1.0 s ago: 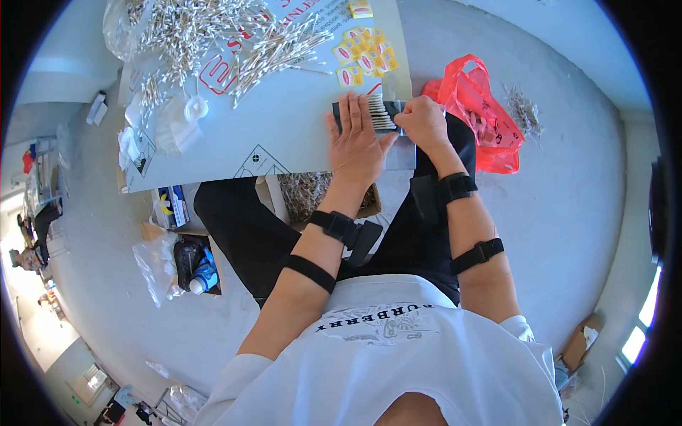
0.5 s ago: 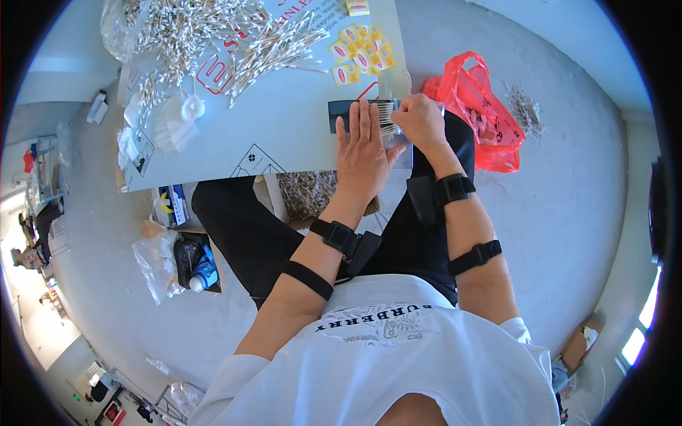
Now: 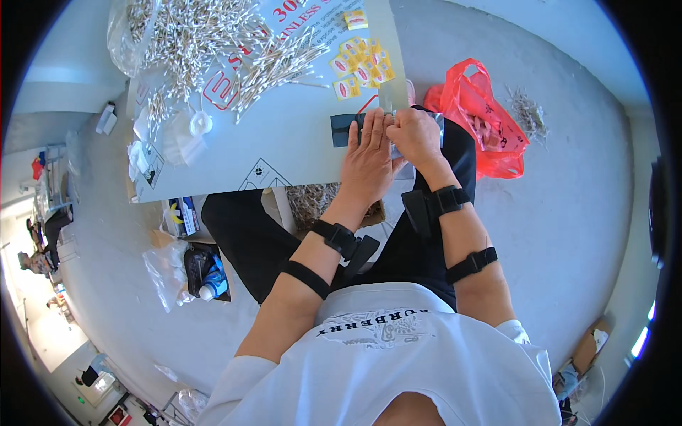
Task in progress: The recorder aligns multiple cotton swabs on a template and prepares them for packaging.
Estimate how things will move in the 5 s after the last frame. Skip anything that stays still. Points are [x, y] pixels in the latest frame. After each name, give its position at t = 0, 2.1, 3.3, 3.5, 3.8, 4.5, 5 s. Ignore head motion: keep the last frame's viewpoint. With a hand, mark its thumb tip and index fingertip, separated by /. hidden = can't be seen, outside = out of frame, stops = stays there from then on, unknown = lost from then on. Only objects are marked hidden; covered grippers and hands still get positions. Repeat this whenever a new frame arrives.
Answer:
left hand: [404, 157]/[388, 116] [377, 131]/[359, 98] [410, 157]/[405, 124] [410, 159]/[408, 127] [413, 164]/[408, 125] [378, 126]/[382, 123] [380, 131]/[381, 130]
right hand: [395, 126]/[399, 128] [421, 118]/[416, 123] [416, 132]/[417, 136] [416, 132]/[415, 135] [415, 130]/[412, 134] stops

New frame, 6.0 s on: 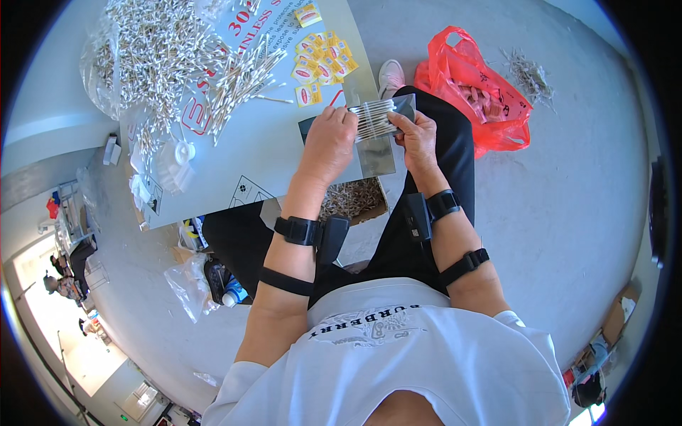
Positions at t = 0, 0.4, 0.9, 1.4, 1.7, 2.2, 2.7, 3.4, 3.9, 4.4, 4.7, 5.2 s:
yellow paper label: [308, 95] [308, 95] [308, 95] [308, 95] [312, 96] [305, 103] [301, 111] [300, 176] [301, 185] [311, 152] [347, 121] [364, 124]
left hand: [349, 132]/[351, 127] [349, 119]/[327, 95] [351, 109]/[339, 85] [327, 98]/[311, 83] [312, 104]/[300, 88] [308, 112]/[301, 90] [310, 131]/[301, 106] [311, 181]/[293, 165] [302, 186]/[296, 194] [309, 149]/[308, 162] [345, 121]/[342, 135] [359, 122]/[350, 134]
right hand: [390, 112]/[392, 116] [398, 95]/[394, 103] [393, 98]/[386, 106] [393, 101]/[393, 111] [395, 100]/[393, 112] [396, 100]/[393, 110] [331, 140]/[324, 115] [335, 206]/[308, 169] unknown

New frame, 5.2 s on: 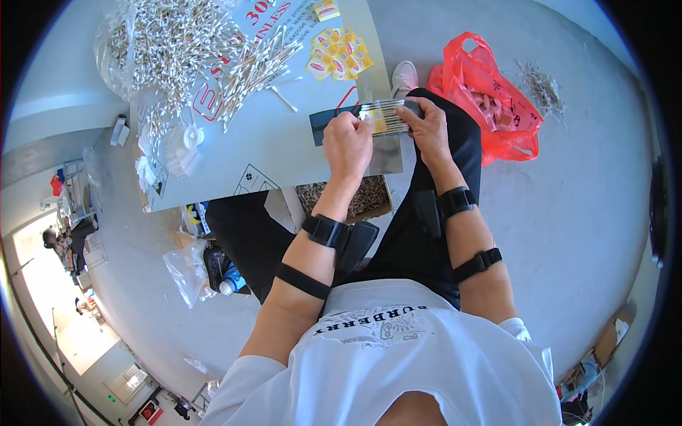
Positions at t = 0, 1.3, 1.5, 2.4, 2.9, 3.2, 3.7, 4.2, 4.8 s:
yellow paper label: [373, 121] [379, 119] [382, 119] [381, 118] [387, 120] stops
left hand: [368, 120]/[358, 130] [390, 145]/[353, 105] [388, 144]/[354, 107] unknown
right hand: [396, 107]/[399, 103] [403, 97]/[402, 112] [407, 99]/[402, 108] [414, 99]/[403, 111] [409, 100]/[400, 110] [408, 102]/[400, 112] [407, 101]/[399, 112] [426, 98]/[427, 99] [302, 127]/[302, 122]

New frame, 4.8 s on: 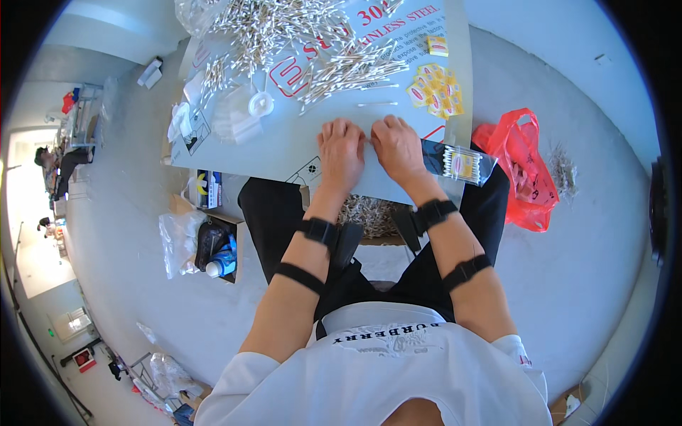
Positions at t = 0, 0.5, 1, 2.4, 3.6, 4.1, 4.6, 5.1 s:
left hand: [361, 141]/[361, 136] [369, 130]/[366, 116] [374, 143]/[373, 137] [378, 111]/[371, 110] [368, 126]/[363, 120] [377, 94]/[366, 93] [373, 126]/[368, 125] [383, 96]/[379, 93]
right hand: [376, 142]/[379, 137] [378, 205]/[382, 200] [391, 149]/[392, 136] [384, 156]/[388, 148] [382, 155]/[387, 138] [383, 158]/[387, 146] stops

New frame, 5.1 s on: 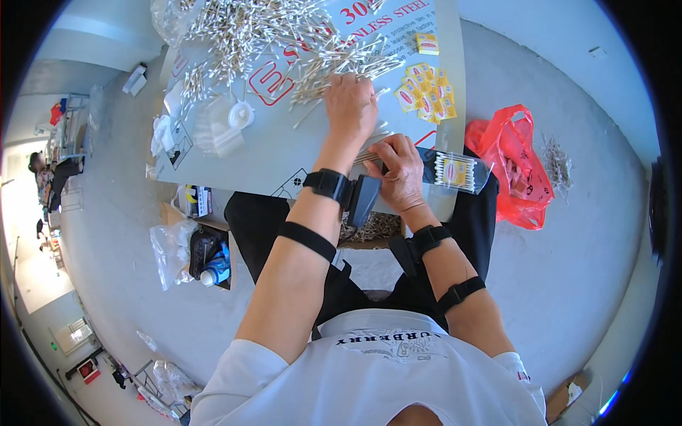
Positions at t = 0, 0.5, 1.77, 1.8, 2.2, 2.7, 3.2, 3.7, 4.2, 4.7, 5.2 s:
bunch of cotton swabs: [373, 150] [369, 149] [371, 146] [372, 146] [369, 146] [383, 142] [389, 168] stops
left hand: [374, 97]/[370, 95] [342, 114]/[339, 110] [315, 93]/[312, 88] [315, 93]/[313, 88] [317, 93]/[317, 91] [373, 135]/[372, 132] [371, 146]/[366, 125] [403, 190]/[390, 142] [400, 192]/[390, 146] [366, 146]/[370, 139] [368, 144]/[368, 141]
right hand: [373, 166]/[378, 153] [376, 158]/[383, 141] [381, 153]/[385, 140] [381, 153]/[385, 140] [380, 153]/[385, 140] [407, 141]/[409, 127] [414, 149]/[410, 131] [429, 153]/[421, 137] [427, 157]/[419, 142] [424, 157]/[416, 145] [422, 156]/[416, 147]

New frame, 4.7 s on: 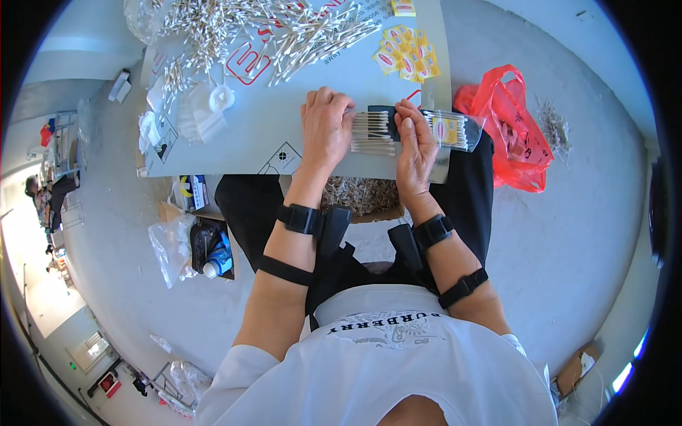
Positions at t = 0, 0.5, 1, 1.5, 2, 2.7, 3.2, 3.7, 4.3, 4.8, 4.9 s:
bunch of cotton swabs: [373, 133] [372, 132] [371, 130] [371, 130] [375, 131] [374, 130] [373, 131] [375, 127] [387, 127] stops
left hand: [348, 114]/[350, 107] [349, 113]/[349, 109] [347, 112]/[347, 108] [350, 128]/[354, 112] [389, 152]/[364, 104] [352, 110]/[345, 91] [348, 131]/[351, 125] [353, 118]/[360, 100] [363, 101]/[359, 82] [387, 134]/[369, 96] [392, 149]/[370, 105]
right hand: [408, 118]/[399, 107] [406, 117]/[399, 109] [405, 117]/[399, 109] [405, 117]/[398, 109] [411, 118]/[402, 104] [407, 110]/[397, 96] [404, 110]/[396, 97] [406, 111]/[397, 97] [419, 108]/[411, 93] [429, 107]/[418, 92] [427, 107]/[417, 92]

